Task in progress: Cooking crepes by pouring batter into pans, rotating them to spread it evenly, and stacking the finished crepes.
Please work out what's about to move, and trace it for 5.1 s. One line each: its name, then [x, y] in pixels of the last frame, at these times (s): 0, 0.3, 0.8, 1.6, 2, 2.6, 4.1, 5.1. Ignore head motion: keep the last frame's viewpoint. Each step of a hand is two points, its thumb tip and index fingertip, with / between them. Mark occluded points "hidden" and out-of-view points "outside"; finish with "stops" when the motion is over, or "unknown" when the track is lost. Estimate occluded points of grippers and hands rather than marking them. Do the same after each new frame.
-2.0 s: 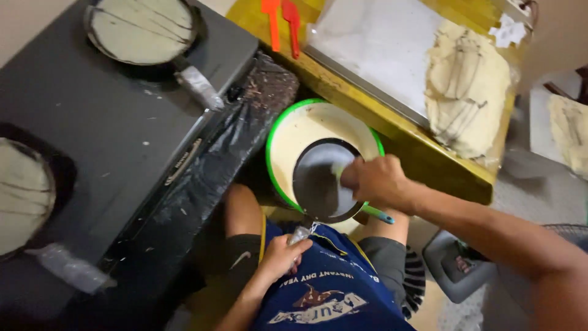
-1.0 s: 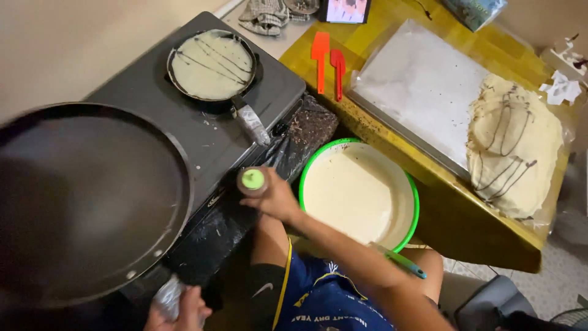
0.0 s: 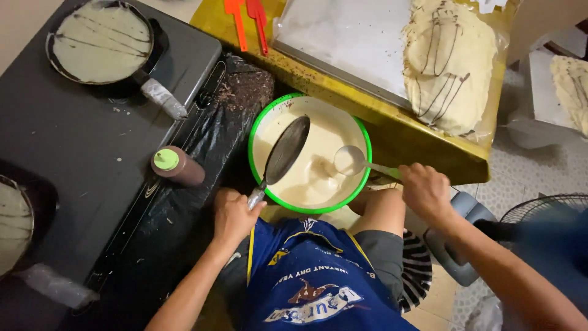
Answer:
small frying pan with wrapped handle: [287, 151] [296, 156] [280, 142] [329, 159] [340, 161] [311, 153] [165, 183] outside
small frying pan with wrapped handle: [13, 225] [13, 225] [13, 225] [13, 225] [13, 225] [13, 225] outside [303, 130]
ladle with green handle: [369, 165] [353, 173] [341, 140] [348, 155] [364, 156] [371, 164] [351, 203] [351, 203]
crepe with chocolate stripes: [12, 225] [12, 225] [12, 225] [12, 225] [12, 225] [12, 225] outside [299, 131]
left hand: [265, 204]/[247, 210] [274, 195]/[265, 210] [261, 188]/[261, 206] [301, 193]/[298, 212] [297, 219]/[290, 227] [279, 209]/[260, 213] [212, 203]/[209, 204] [28, 290]/[45, 270]
right hand: [410, 182]/[404, 177] [400, 202]/[396, 184] [388, 176]/[382, 156] [389, 195]/[391, 175] [397, 202]/[402, 183] [400, 203]/[404, 190] [8, 275]/[30, 280] [373, 198]/[345, 189]

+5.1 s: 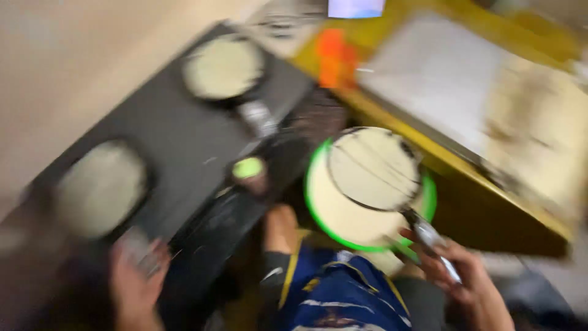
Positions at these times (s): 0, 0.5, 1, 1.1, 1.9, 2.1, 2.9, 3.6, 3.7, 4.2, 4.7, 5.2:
small frying pan with wrapped handle: [374, 169] [555, 121] [563, 86] [540, 77] [191, 204] [285, 198] [369, 209] [141, 212] [186, 196] [351, 190] [368, 183] [356, 173]
chocolate squeeze bottle with green cap: [251, 175] [251, 175] [251, 175] [251, 175] [280, 167] [361, 196] [448, 243] [257, 182] [256, 183] [251, 184] stops
ladle with green handle: [402, 248] [402, 248] [402, 248] [402, 248] [402, 248] [402, 248] [402, 248] [402, 248] [402, 248] [417, 226] [432, 222] [416, 187]
crepe with chocolate stripes: [374, 169] [466, 147] [540, 128] stops
right hand: [438, 249]/[407, 234] [548, 197]/[576, 170] [535, 177]/[551, 170] [498, 179]/[504, 184] [266, 183]/[275, 159] [340, 205]/[349, 176] [417, 242]/[423, 237] [253, 202]/[264, 165] [274, 201]/[280, 164] [440, 236]/[443, 241] [490, 256]/[481, 239] [471, 233]/[460, 210]

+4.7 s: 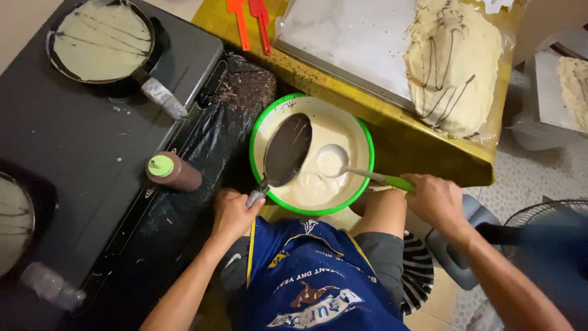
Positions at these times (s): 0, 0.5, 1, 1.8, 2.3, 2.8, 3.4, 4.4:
small frying pan with wrapped handle: [288, 150] [271, 141] [286, 138] [330, 172] [340, 171] [312, 163] [291, 144] [96, 30]
small frying pan with wrapped handle: [101, 41] [101, 41] [101, 41] [101, 41] [101, 41] [101, 41] [101, 41] outside
ladle with green handle: [362, 173] [337, 144] [342, 157] [366, 160] [362, 155] [349, 195] [335, 196] [351, 201]
crepe with chocolate stripes: [101, 41] [101, 41] [101, 41] [101, 41] [101, 41] [101, 41] [101, 41] outside
left hand: [264, 200]/[249, 207] [254, 190]/[253, 209] [294, 216]/[295, 224] [297, 225]/[290, 234] [300, 231]/[295, 243] [260, 218]/[248, 224] [252, 193]/[245, 201] [149, 85]/[169, 102]
right hand: [413, 195]/[405, 180] [392, 180]/[379, 160] [414, 190]/[398, 172] [402, 204]/[405, 182] [408, 196]/[411, 175] [373, 212]/[373, 205] [337, 203]/[351, 197] [264, 28]/[263, 52]

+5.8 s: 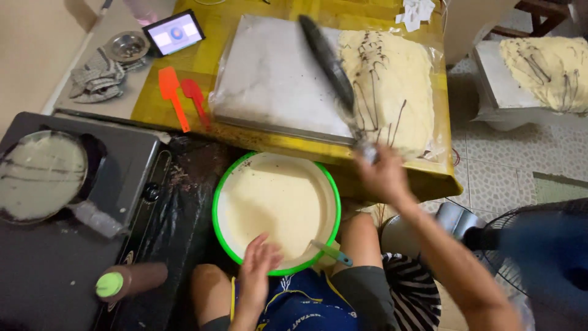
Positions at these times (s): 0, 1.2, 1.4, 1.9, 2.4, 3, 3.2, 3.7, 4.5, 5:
small frying pan with wrapped handle: [326, 64] [263, 224] [301, 229] [266, 214] outside [254, 211] [259, 208] [264, 204] [250, 199] [285, 210]
chocolate squeeze bottle with green cap: [131, 279] [310, 250] [320, 223] [325, 230] [132, 261] [136, 265] stops
ladle with green handle: [329, 251] [329, 251] [329, 251] [329, 251] [329, 251] [312, 229] [323, 212] [295, 232] [246, 245] [282, 227]
left hand: [268, 251]/[266, 237] [248, 325]/outside [275, 315]/[273, 328] [240, 312]/[240, 322] outside [236, 286]/[231, 305] [239, 283]/[227, 297] [236, 263]/[237, 278] [257, 285]/[262, 289] [251, 260]/[253, 277]
right hand: [364, 156]/[367, 158] [287, 280]/[289, 241] [310, 245]/[311, 228] [297, 248]/[313, 221] [127, 296]/[121, 250] [342, 225]/[339, 224] [359, 215]/[355, 212] [354, 243]/[342, 225] [332, 243]/[312, 231] [342, 244]/[333, 222]

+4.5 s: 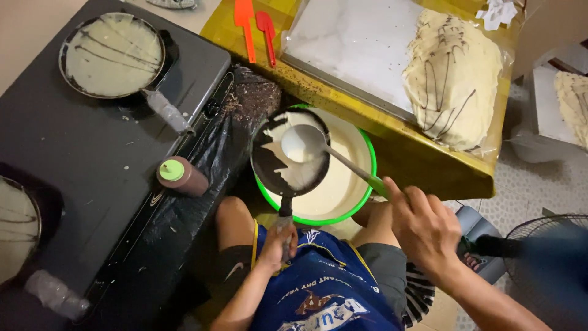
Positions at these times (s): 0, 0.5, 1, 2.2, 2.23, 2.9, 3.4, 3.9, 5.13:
small frying pan with wrapped handle: [17, 230] [17, 230] [17, 230] [17, 230] [17, 230] [17, 230] outside [16, 87] [445, 75]
small frying pan with wrapped handle: [290, 152] [325, 170] [336, 173] [305, 159] [310, 159] [300, 164] [268, 177] [29, 193] hidden
ladle with green handle: [345, 162] [357, 166] [382, 167] [358, 195] [357, 200] [338, 211] [356, 213] stops
crepe with chocolate stripes: [17, 230] [17, 230] [17, 230] [17, 230] [17, 230] [17, 230] outside outside hidden
left hand: [290, 227]/[292, 232] [296, 200]/[292, 216] [297, 231]/[292, 234] [266, 217]/[248, 216] [265, 214]/[250, 216] [260, 216]/[258, 219] [224, 255]/[218, 233] [95, 242]/[110, 248] [223, 249]/[221, 256]
right hand: [405, 192]/[392, 176] [397, 204]/[395, 181] [415, 210]/[417, 190] [385, 216]/[387, 207] [381, 218]/[383, 209] [344, 226]/[348, 214] [19, 289]/[36, 290] [82, 210]/[81, 219] [475, 142]/[490, 115]

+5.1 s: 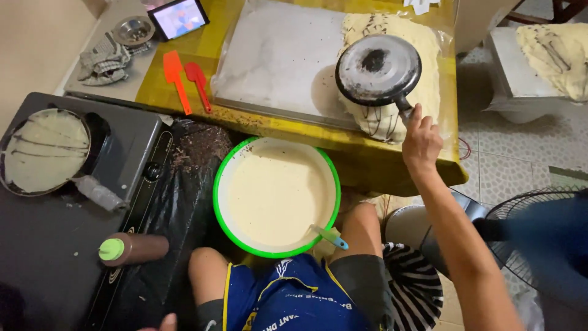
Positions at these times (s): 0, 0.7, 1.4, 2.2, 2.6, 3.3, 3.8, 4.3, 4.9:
small frying pan with wrapped handle: [378, 70] [102, 255] [253, 209] [250, 199] outside [274, 203] [273, 191] [250, 181] [278, 173]
chocolate squeeze bottle with green cap: [134, 249] [203, 243] [282, 235] [279, 193] [117, 251] [134, 254] stops
ladle with green handle: [328, 236] [328, 236] [328, 236] [328, 236] [328, 236] [316, 204] [319, 203] [279, 184] [277, 220]
left hand: [189, 303]/[189, 310] [180, 330]/[175, 318] [236, 302]/[238, 311] [226, 300]/[228, 305] outside [248, 276]/[239, 284] [243, 250]/[234, 260] [227, 244]/[230, 259] [272, 256]/[273, 261]
right hand: [417, 131]/[419, 103] [185, 254]/[189, 256] [264, 259]/[261, 222] [254, 208]/[274, 170] [124, 276]/[119, 236] [344, 202]/[340, 202] [377, 219]/[368, 202] [344, 202]/[327, 188] [345, 231]/[327, 217]

